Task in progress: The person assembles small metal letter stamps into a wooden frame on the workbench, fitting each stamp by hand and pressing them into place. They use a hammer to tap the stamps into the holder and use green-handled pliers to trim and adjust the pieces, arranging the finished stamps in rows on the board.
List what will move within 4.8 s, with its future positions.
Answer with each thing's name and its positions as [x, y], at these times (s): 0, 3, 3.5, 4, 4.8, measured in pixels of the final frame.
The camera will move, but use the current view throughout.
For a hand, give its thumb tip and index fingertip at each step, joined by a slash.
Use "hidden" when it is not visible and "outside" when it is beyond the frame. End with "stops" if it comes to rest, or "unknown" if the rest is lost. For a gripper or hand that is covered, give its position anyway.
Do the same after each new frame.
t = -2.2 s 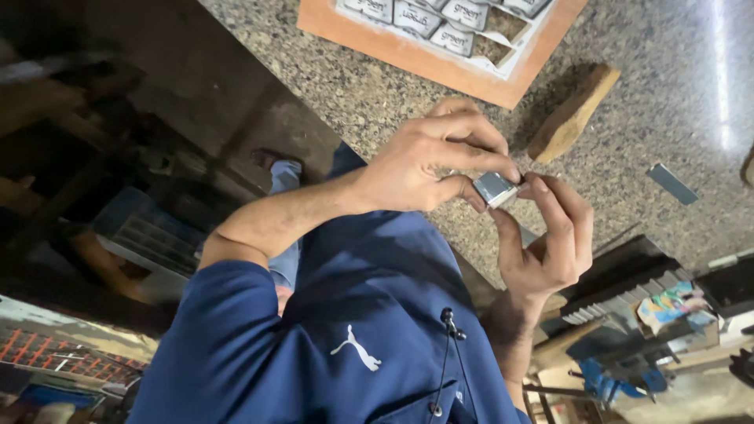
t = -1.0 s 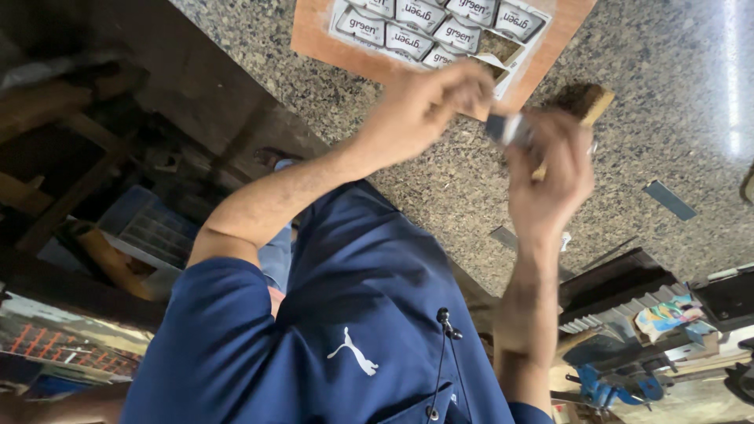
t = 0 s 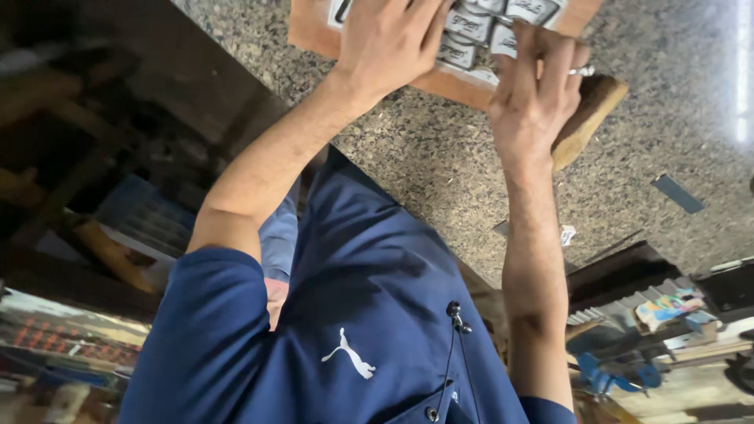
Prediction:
shaped wooden block: [591, 118] [629, 103] [615, 82] [601, 83] [601, 83]
bent metal stamp outline: [504, 40] hidden hidden hidden [702, 105]
small white stamp insert labelled green: [505, 41] hidden hidden hidden [706, 126]
right hand: [510, 53]/[523, 24] [540, 73]/[600, 55] [585, 101]/[641, 83] [480, 81]/[501, 47] [648, 100]/[632, 104]

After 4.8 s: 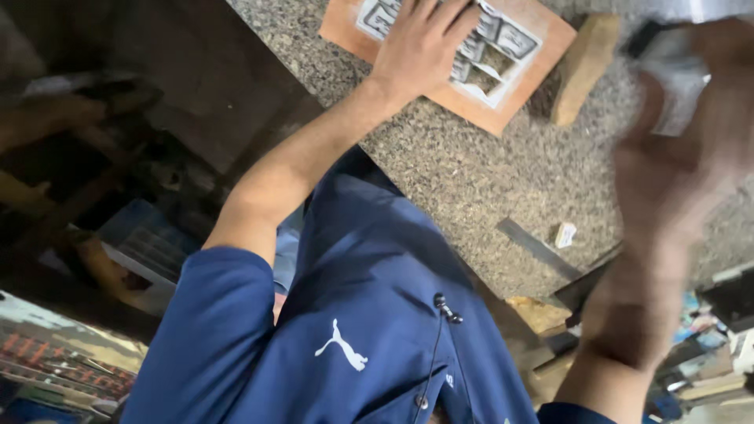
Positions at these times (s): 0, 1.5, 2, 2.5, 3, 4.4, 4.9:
shaped wooden block: [586, 68] [586, 68] [586, 68] [586, 68] [586, 68] [551, 138] [575, 154]
bent metal stamp outline: [672, 77] [491, 87] [499, 72] [498, 80] [503, 80] stops
small white stamp insert labelled green: [677, 94] [522, 183] stops
left hand: [448, 36]/[470, 5] [434, 78]/[433, 70] [428, 45]/[432, 30] [437, 59]/[446, 36] [473, 94]/[493, 67] [439, 45]/[455, 13] [437, 37]/[453, 11]
right hand: [625, 80]/[612, 80] [477, 96]/[500, 72] [500, 97]/[514, 67] [506, 101]/[514, 73] [524, 118]/[580, 102] [512, 150]/[559, 144] [548, 175]/[588, 166]

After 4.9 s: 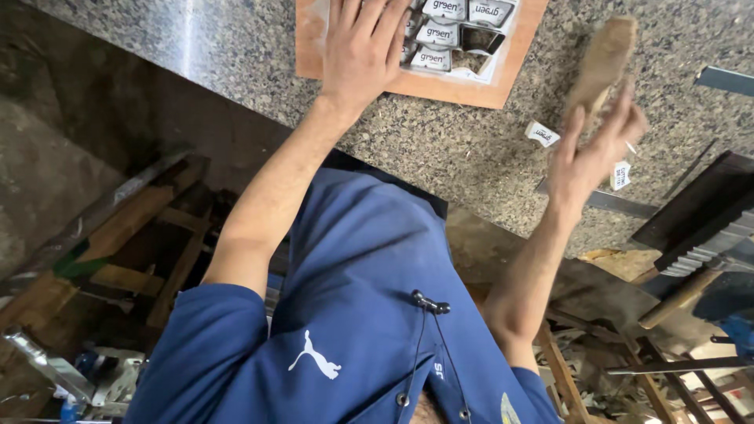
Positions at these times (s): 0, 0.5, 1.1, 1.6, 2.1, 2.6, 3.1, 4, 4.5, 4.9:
shaped wooden block: [601, 77] [620, 85] [620, 85] [620, 85] [620, 85] [617, 84] [504, 57] [580, 97] [555, 106] [605, 117]
small white stamp insert labelled green: [542, 134] [504, 65] [478, 46] [479, 52] [477, 46] [488, 22] stops
left hand: [403, 21]/outside [401, 20]/outside [405, 33]/outside [409, 35]/outside [407, 41]/[412, 11] [422, 48]/outside [407, 81]/outside [415, 70]/outside [402, 71]/outside [411, 53]/outside
right hand: [578, 109]/[622, 84] [504, 77]/[521, 53] [483, 63]/[495, 38] [486, 68]/[499, 48] [485, 62]/[489, 36] [577, 100]/[639, 84] [478, 111]/[515, 71] [552, 128]/[601, 110] [513, 121]/[559, 96] unknown

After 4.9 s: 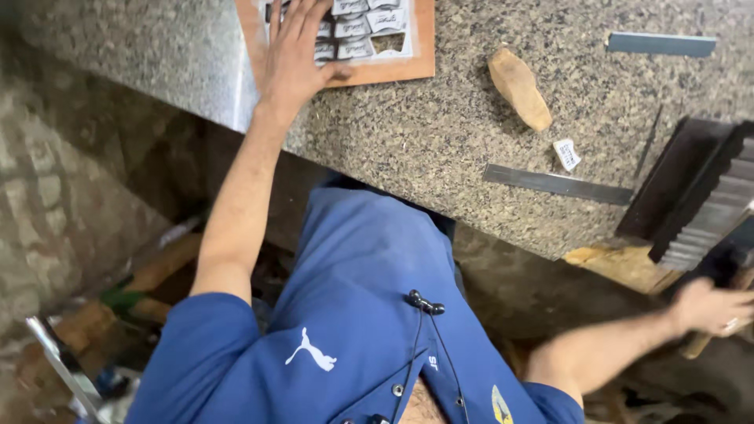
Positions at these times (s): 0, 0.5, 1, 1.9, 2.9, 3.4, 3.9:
wooden-handled hammer: [725, 308] [749, 311] [570, 48] outside [512, 57] [523, 155] [485, 104]
left hand: [354, 71]/outside [356, 68]/outside [371, 54]/outside [373, 60]/outside [376, 53]/outside [369, 58]/[349, 5] [361, 56]/[343, 4]

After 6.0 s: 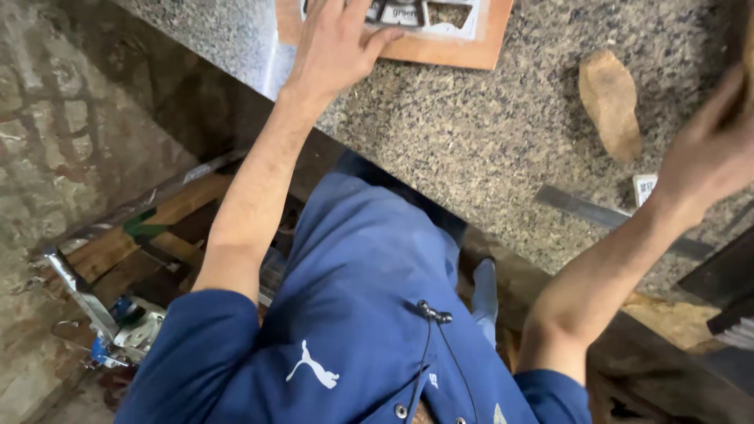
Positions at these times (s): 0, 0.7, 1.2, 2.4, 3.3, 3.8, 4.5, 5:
orange wooden die board with labels: [395, 12] [395, 12] [395, 12] [395, 12] [395, 12] [416, 27] [429, 18] outside
left hand: [396, 33]/outside [420, 58]/outside [463, 84]/[460, 22] [508, 0]/outside [364, 90]/[363, 81] [344, 68]/[328, 40] [366, 69]/[342, 35] [392, 40]/[374, 3]

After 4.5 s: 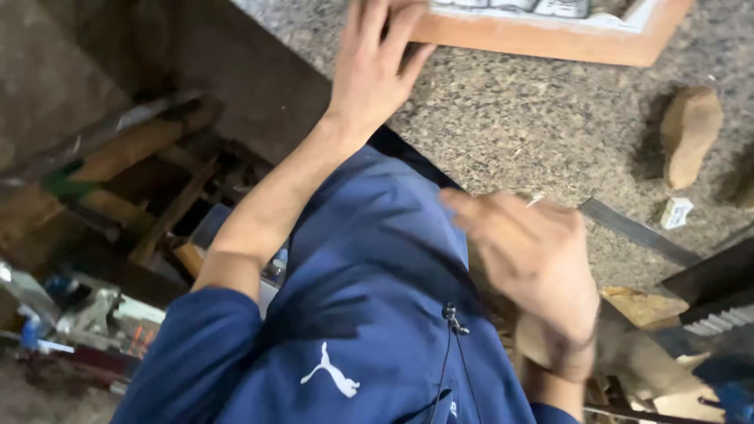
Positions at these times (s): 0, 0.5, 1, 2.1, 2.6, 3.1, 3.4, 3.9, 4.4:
orange wooden die board with labels: [536, 16] outside stops
green-handled pliers: hidden hidden hidden hidden hidden hidden [738, 218] [658, 81] [640, 75]
left hand: [430, 51]/[418, 8] [476, 27]/outside [516, 20]/outside [482, 14]/outside outside [453, 6]/outside outside [510, 16]/outside [518, 29]/outside
right hand: [479, 225]/[448, 199] [536, 169]/[545, 153] [676, 182]/[689, 166] unknown

